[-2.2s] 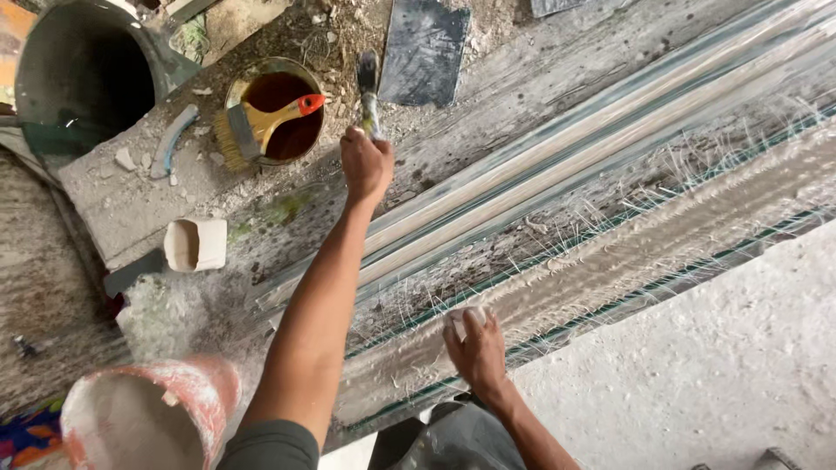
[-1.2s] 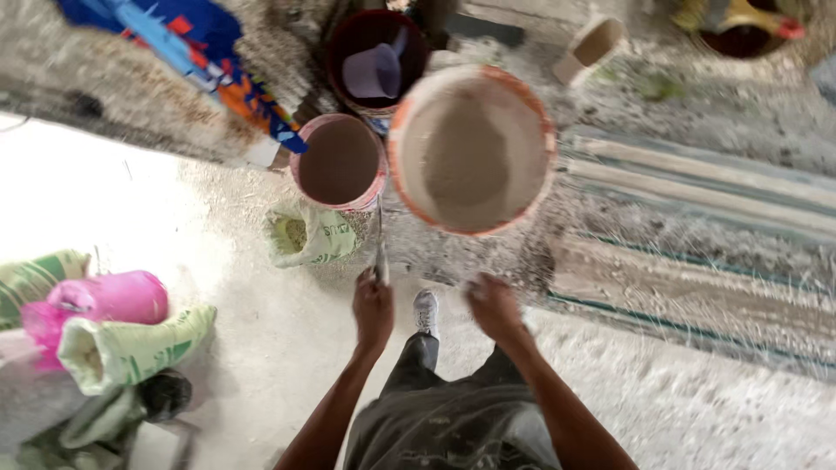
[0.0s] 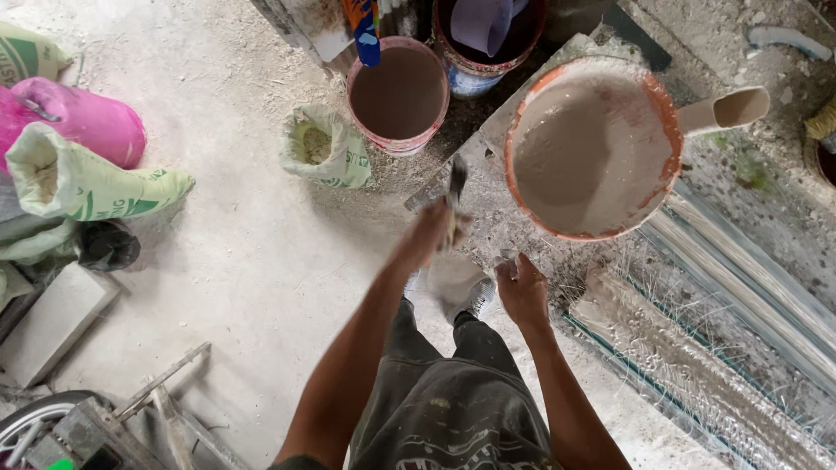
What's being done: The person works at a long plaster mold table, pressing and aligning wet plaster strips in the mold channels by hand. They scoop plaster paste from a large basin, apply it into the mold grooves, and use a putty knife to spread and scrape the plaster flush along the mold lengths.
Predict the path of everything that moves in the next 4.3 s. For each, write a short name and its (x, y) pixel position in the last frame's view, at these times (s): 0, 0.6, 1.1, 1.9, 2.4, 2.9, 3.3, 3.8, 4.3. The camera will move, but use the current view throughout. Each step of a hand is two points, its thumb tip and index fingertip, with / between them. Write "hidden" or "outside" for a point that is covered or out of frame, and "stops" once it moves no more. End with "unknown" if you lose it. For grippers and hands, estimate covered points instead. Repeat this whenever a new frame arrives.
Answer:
plaster-caked knife with black and yellow handle: (453, 202) (459, 254) (492, 342) (551, 383) (554, 371) (608, 426) outside (608, 436) outside
left hand: (450, 197)/(465, 214) (454, 242)/(463, 258) (478, 314)/(469, 343) (514, 308)/(520, 305) (514, 303)/(514, 299) (523, 335)/(530, 333) (599, 392)/(603, 389) (593, 394)/(594, 383) (640, 428)/(639, 425)
right hand: (501, 265)/(509, 267) (501, 295)/(511, 289) (503, 331)/(499, 326) (556, 362)/(549, 360) (553, 345)/(548, 347) (611, 399)/(609, 404) (664, 468)/(659, 469) (616, 415)/(607, 414) outside

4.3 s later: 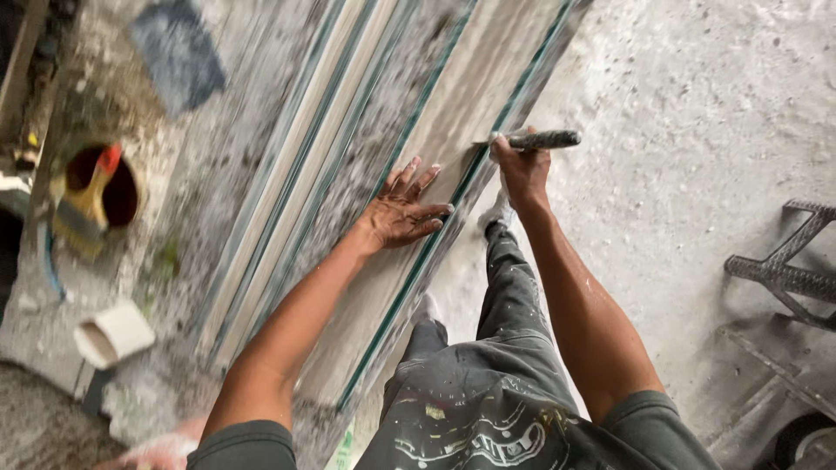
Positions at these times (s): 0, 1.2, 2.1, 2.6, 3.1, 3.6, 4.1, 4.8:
plaster-caked knife with black and yellow handle: (530, 141) outside outside outside outside outside outside outside
left hand: (439, 226)/(446, 211) outside outside outside outside outside outside outside
right hand: (499, 136)/(509, 133) outside outside outside outside outside outside outside

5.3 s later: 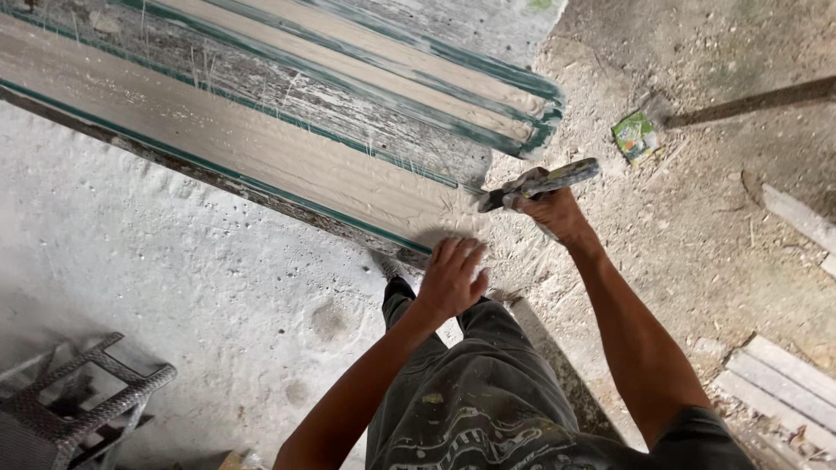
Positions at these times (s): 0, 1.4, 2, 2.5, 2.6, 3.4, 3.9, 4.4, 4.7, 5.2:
plaster-caked knife with black and yellow handle: (539, 184) (427, 119) (340, 76) (243, 29) (210, 11) outside outside outside outside outside
left hand: (484, 266)/(479, 239) (514, 242)/(503, 209) (411, 171)/(387, 143) (286, 115)/(262, 91) (254, 105)/(232, 80) (18, 22)/outside outside outside outside outside
right hand: (507, 201)/(514, 188) (419, 145)/(425, 135) (331, 113)/(349, 103) (241, 65)/(257, 63) (210, 56)/(228, 54) outside outside outside outside outside

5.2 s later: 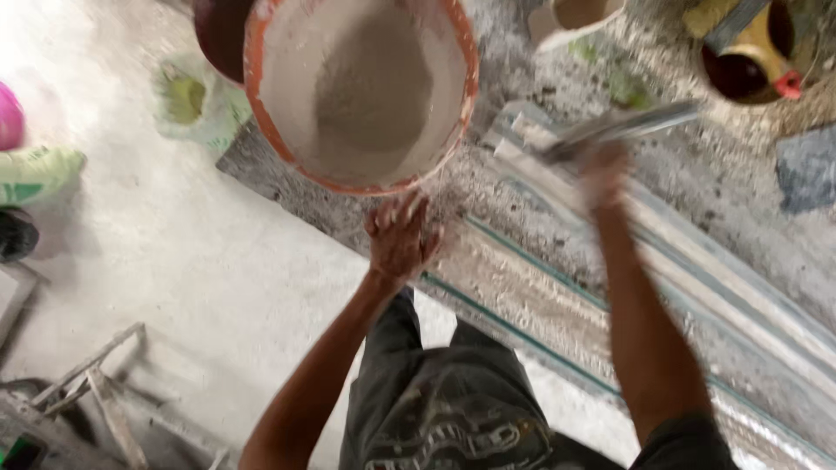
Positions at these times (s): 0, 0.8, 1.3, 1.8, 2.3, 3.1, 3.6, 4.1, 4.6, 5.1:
plaster-caked knife with black and yellow handle: (614, 131) (666, 71) stops
left hand: (443, 229)/(430, 199) (390, 271)/(380, 241) (408, 328)/(396, 308) (580, 412)/(571, 393) outside outside outside outside outside outside
right hand: (560, 131)/(568, 134) (446, 286)/(464, 254) (456, 288)/(475, 248) (608, 375)/(633, 339) (739, 447)/(765, 420) outside outside outside outside (779, 416)/(772, 404)

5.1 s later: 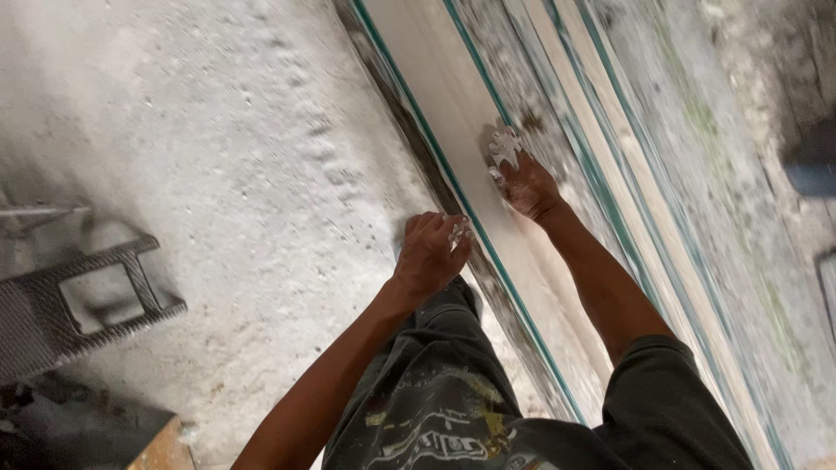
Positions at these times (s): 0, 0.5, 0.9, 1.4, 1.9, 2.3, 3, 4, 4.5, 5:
left hand: (466, 242)/(462, 222) outside outside outside outside outside outside outside outside outside
right hand: (501, 182)/(499, 164) outside outside outside outside outside outside outside outside outside

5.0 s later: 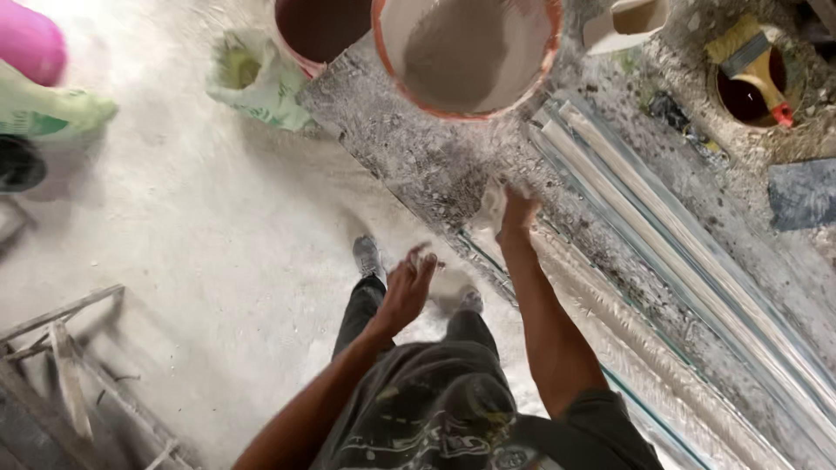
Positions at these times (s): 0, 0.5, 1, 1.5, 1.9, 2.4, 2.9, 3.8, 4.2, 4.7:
small bent wire hook: hidden hidden hidden hidden hidden hidden outside outside (565, 20) (548, 213)
small bent wire hook: hidden hidden hidden hidden hidden hidden hidden outside outside (480, 211)
left hand: (436, 254)/(443, 267) (494, 214)/(503, 205) (490, 176)/(487, 153) outside outside outside outside outside outside (450, 212)/(469, 199)
right hand: (522, 171)/(518, 169) (529, 270)/(528, 263) (552, 266)/(563, 259) outside outside outside outside outside (545, 38)/(559, 41) (543, 203)/(540, 215)

